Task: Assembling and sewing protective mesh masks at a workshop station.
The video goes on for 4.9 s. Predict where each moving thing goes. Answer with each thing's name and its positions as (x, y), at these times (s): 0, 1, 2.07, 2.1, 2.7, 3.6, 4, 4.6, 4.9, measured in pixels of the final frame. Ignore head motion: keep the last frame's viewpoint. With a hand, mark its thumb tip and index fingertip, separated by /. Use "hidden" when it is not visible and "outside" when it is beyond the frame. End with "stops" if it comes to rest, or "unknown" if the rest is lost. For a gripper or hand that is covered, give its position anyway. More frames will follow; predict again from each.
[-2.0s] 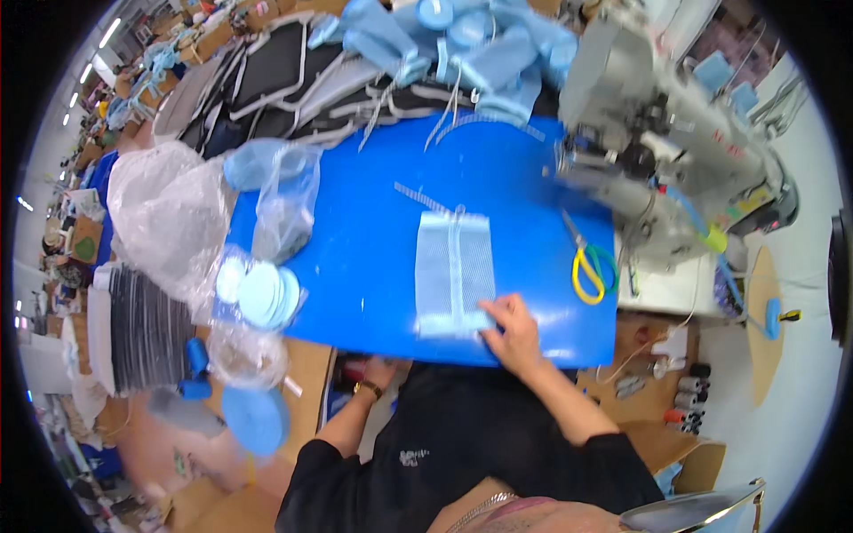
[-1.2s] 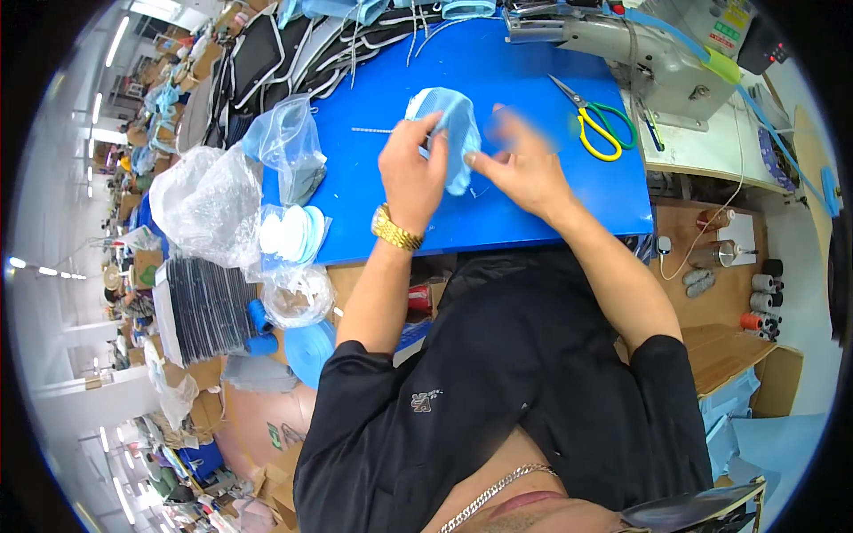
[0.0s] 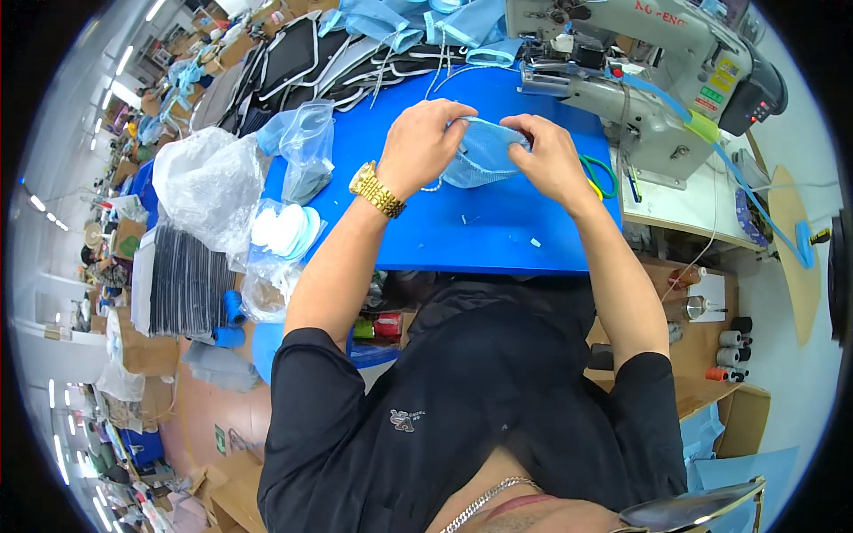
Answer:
light blue mesh drawstring pouch: (480, 152) (550, 188) (525, 199) (523, 193) (494, 152) (494, 148) (493, 153) (495, 154) (522, 122)
left hand: (467, 127)/(473, 113) (500, 186)/(506, 173) (450, 184)/(448, 175) (446, 182)/(445, 173) (472, 124)/(469, 95) (491, 110)/(495, 116) (483, 120)/(482, 120) (375, 204)/(375, 199) (295, 240)/(290, 239)
right hand: (514, 148)/(505, 126) (587, 213)/(579, 203) (558, 214)/(559, 201) (558, 211)/(558, 198) (506, 134)/(506, 130) (515, 125)/(504, 114) (518, 140)/(514, 135) (534, 160)/(530, 157) (570, 124)/(564, 119)

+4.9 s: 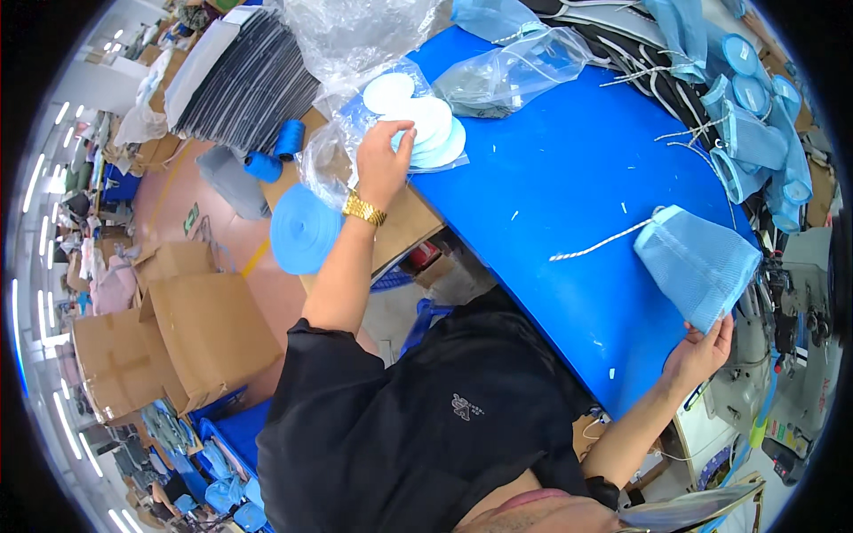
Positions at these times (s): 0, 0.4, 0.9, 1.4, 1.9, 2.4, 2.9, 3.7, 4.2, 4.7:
light blue mesh drawstring pouch: (697, 263) (700, 263) (684, 265) (678, 268) (666, 264) (682, 260) (683, 260) (650, 238) (646, 203) (668, 225)
light blue round fabric piece: (421, 123) (421, 123) (424, 118) (421, 119) (405, 111) (414, 114) (411, 116) (483, 177) (633, 242) (674, 235)
left hand: (414, 135)/(410, 128) (422, 143)/(417, 130) (420, 142)/(415, 142) (407, 132)/(401, 127) (386, 126)/(377, 123) (396, 134)/(392, 126) (396, 133)/(390, 129) (443, 173)/(457, 128) (610, 206)/(631, 204) (666, 198)/(677, 194)
right hand: (719, 316)/(719, 302) (720, 312)/(719, 296) (703, 318)/(704, 302) (699, 320)/(701, 304) (684, 315)/(687, 302) (701, 290)/(701, 275) (693, 285)/(693, 269) (608, 265)/(625, 248) (655, 234)/(666, 202) (692, 205)/(681, 183)

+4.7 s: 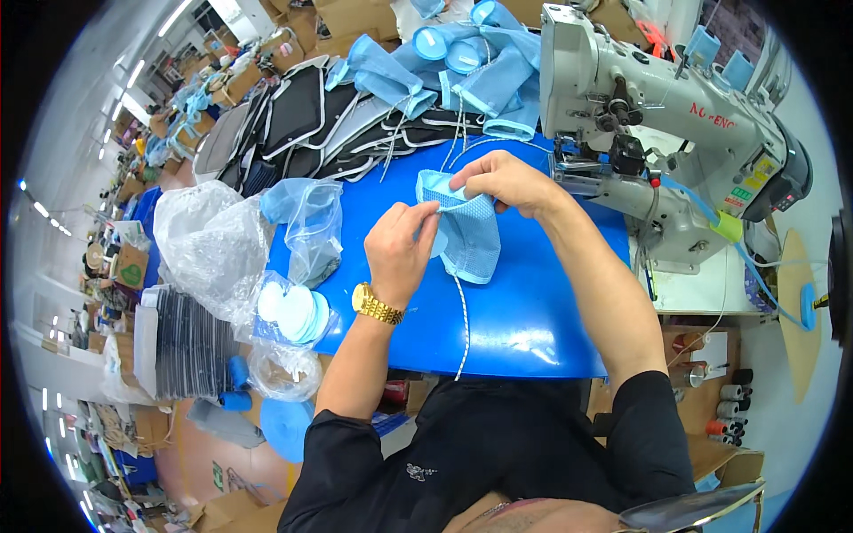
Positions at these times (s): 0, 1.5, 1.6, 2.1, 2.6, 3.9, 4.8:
light blue mesh drawstring pouch: (462, 227) (480, 232) (480, 233) (476, 235) (465, 271) (460, 283) (473, 293)
light blue round fabric piece: (435, 240) (385, 269) (386, 275) (402, 290) (463, 316) (462, 335) (474, 351)
left hand: (437, 217)/(435, 208) (376, 286)/(373, 283) (377, 291)/(379, 292) (376, 277)/(376, 263) (464, 301)/(457, 289) (458, 301)/(444, 302) (475, 320)/(461, 315)
right hand: (466, 194)/(452, 189) (507, 243)/(501, 234) (507, 244)/(501, 235) (500, 246)/(495, 243) (490, 284)/(488, 279) (482, 316)/(498, 318) (485, 328)/(503, 333)

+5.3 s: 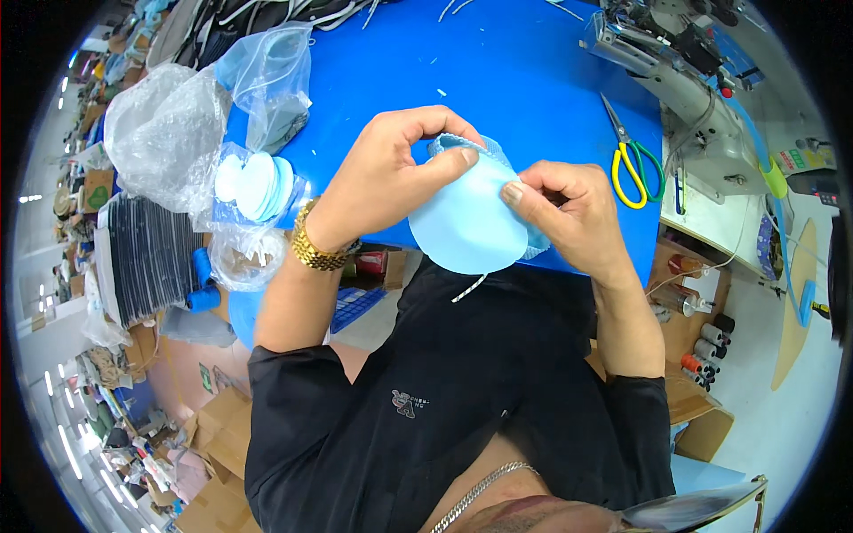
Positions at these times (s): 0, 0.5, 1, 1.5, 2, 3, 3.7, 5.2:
light blue mesh drawstring pouch: (496, 155) (554, 186) (562, 97) (563, 84) (555, 79) (540, 76) (545, 68) (558, 41)
light blue round fabric piece: (469, 215) (525, 115) (587, 30) (593, 18) (587, 20) (572, 23) (580, 12) (600, 10)
left hand: (467, 156)/(470, 149) (529, 78)/(531, 78) (575, 28)/(579, 20) (582, 27)/(580, 18) (579, 15)/(585, 12) (550, 13)/(563, 8) outside (261, 243)/(257, 244)
right hand: (506, 193)/(511, 201) (547, 129)/(541, 141) (589, 75)/(583, 89) (595, 68)/(589, 80) (589, 57)/(583, 69) (589, 49)/(573, 59) (588, 46)/(573, 57) (631, 53)/(623, 50)

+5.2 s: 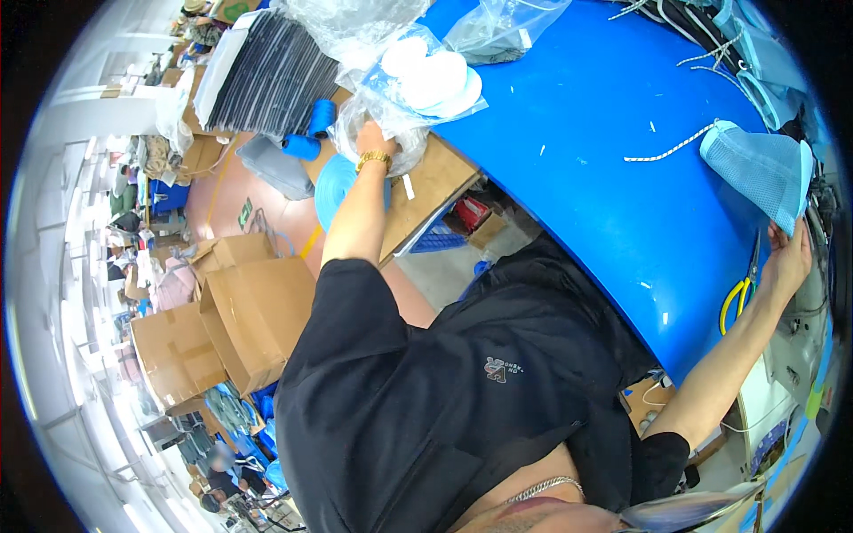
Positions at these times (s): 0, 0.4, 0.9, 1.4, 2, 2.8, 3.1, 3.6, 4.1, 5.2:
light blue mesh drawstring pouch: (760, 169) (759, 183) (759, 183) (759, 183) (759, 183) (759, 183) (759, 183) (755, 189) stops
small white label: hidden (418, 165) (647, 226) (656, 236) (701, 245) (782, 191) stops
left hand: (391, 129)/(385, 128) (436, 182)/(422, 148) (657, 256)/(670, 214) (655, 234)/(663, 240) (695, 248)/(696, 242) (788, 189)/(784, 177) (777, 181)/(776, 174) (782, 180)/(772, 177) stops
right hand: (793, 218)/(788, 210) (806, 261)/(795, 237) (634, 283)/(640, 260) (645, 256)/(639, 248) (708, 255)/(705, 253) (774, 188)/(756, 192) (777, 194)/(762, 197) (770, 195)/(761, 198) (765, 191)/(761, 196) (771, 196)/(762, 195)

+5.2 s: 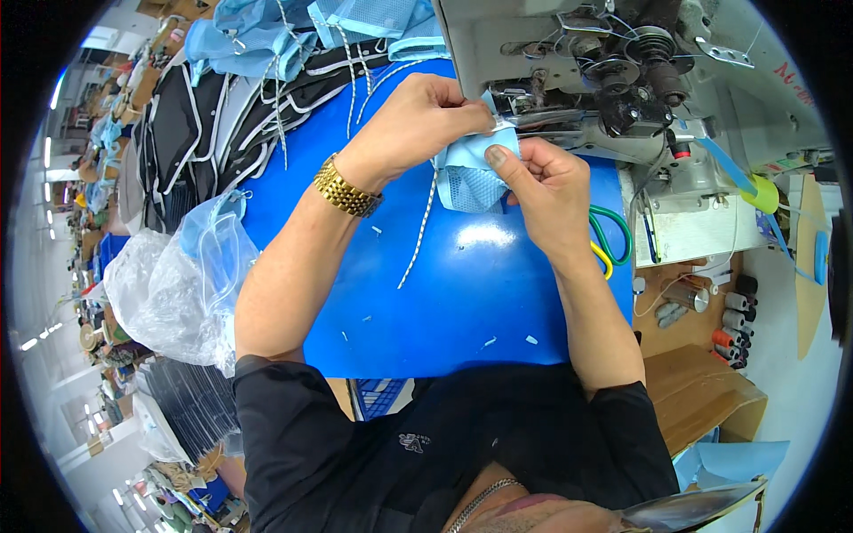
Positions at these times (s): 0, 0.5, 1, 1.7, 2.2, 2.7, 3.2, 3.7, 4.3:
light blue mesh drawstring pouch: (471, 184) (475, 192) (479, 190) (481, 172) (454, 154) (489, 177) (487, 178) (483, 180) (494, 180)
light blue round fabric piece: (477, 147) (486, 145) (493, 142) (463, 106) (496, 134) (500, 132) (481, 129) (479, 124) (495, 116)
small white label: (501, 124) (497, 120) (495, 119) hidden hidden (474, 98) (481, 106) stops
left hand: (489, 119)/(486, 127) (489, 114)/(482, 122) (488, 116)/(489, 120) (460, 173)/(492, 141) (494, 247)/(506, 233) (489, 178)/(486, 120) (435, 173)/(477, 139) (436, 155)/(460, 119) (471, 162)/(495, 131)
right hand: (490, 152)/(488, 156) (493, 144)/(488, 154) (499, 139)/(494, 160) (506, 153)/(499, 151) (494, 184)/(497, 177) (485, 200)/(492, 192) (501, 200)/(506, 196) (494, 190)/(495, 182) (491, 184)/(486, 160)

